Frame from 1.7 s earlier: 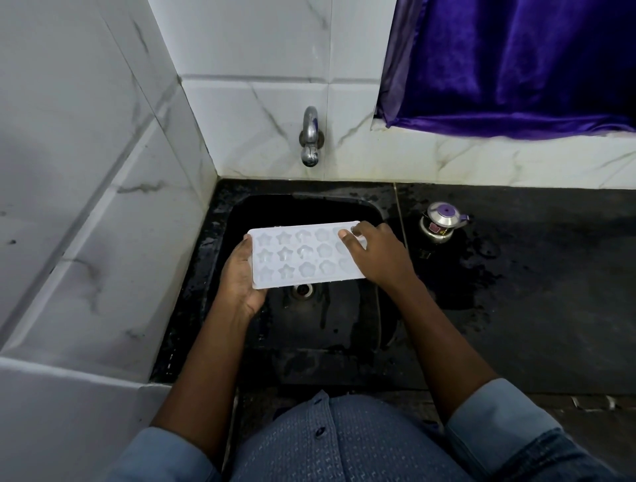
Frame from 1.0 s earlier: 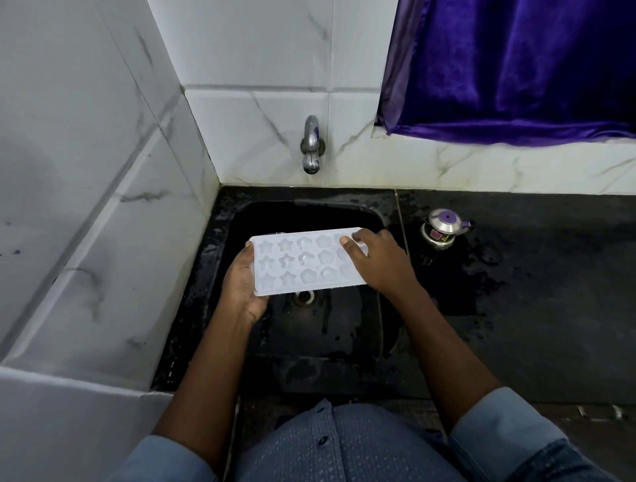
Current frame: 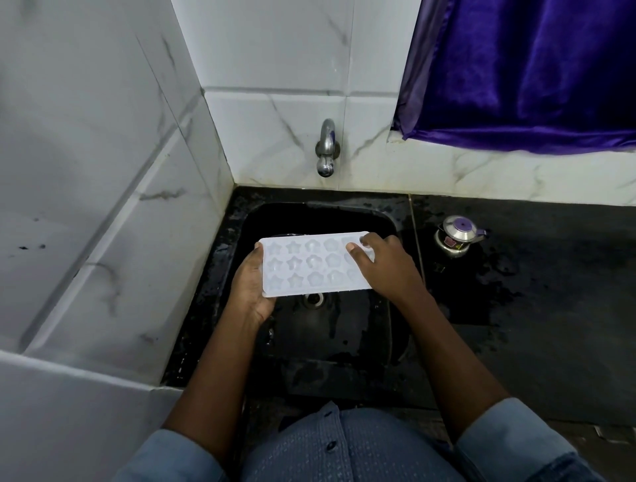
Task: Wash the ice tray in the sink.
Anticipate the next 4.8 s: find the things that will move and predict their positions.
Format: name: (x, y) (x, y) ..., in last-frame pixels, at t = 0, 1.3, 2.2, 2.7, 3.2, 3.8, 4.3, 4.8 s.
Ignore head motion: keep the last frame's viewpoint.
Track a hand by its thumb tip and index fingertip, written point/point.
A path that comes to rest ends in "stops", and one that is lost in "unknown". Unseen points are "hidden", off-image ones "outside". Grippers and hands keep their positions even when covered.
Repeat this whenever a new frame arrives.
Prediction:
right hand: (354, 245)/(361, 243) (355, 247)/(365, 245) (352, 250)/(361, 245) (351, 251)/(362, 247) (354, 251)/(365, 247) (358, 249)/(367, 246) (354, 250)/(364, 244) (343, 254)/(357, 238)

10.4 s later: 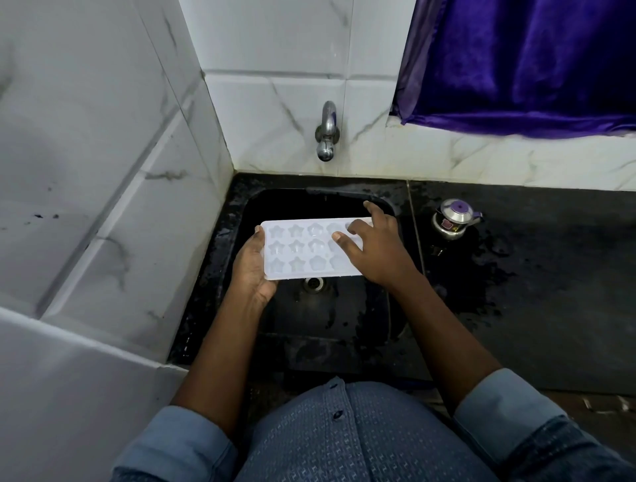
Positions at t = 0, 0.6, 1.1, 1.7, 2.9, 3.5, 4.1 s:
right hand: (337, 236)/(346, 233) (328, 241)/(332, 228) (324, 241)/(333, 237) (322, 238)/(333, 237) (319, 237)/(332, 233) (317, 238)/(334, 234) (300, 244)/(311, 238)

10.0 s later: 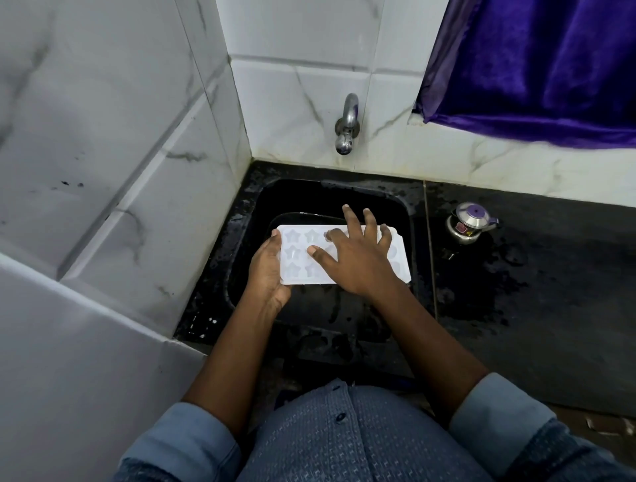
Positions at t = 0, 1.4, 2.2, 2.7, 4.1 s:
right hand: (313, 245)/(327, 239) (309, 251)/(325, 237) (284, 251)/(304, 236) (273, 258)/(299, 239) (280, 260)/(304, 242)

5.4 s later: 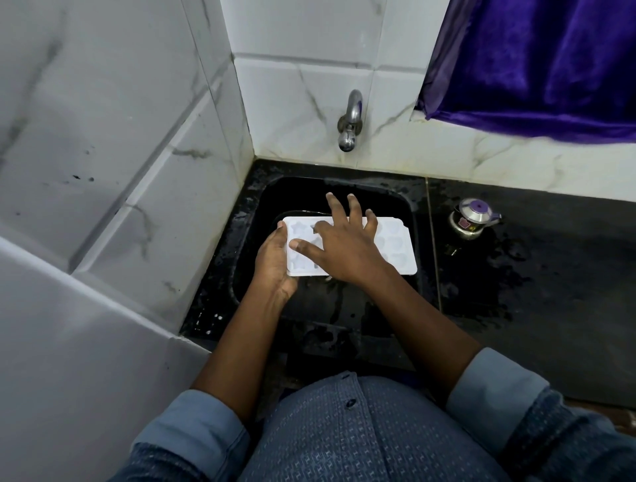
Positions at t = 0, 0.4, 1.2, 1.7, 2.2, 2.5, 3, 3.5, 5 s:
right hand: (295, 239)/(316, 231) (296, 237)/(317, 232) (297, 235)/(319, 230) (299, 234)/(319, 227) (299, 232)/(319, 231) (299, 236)/(319, 229) (283, 239)/(297, 227) (282, 236)/(297, 230) (283, 231)/(298, 229)

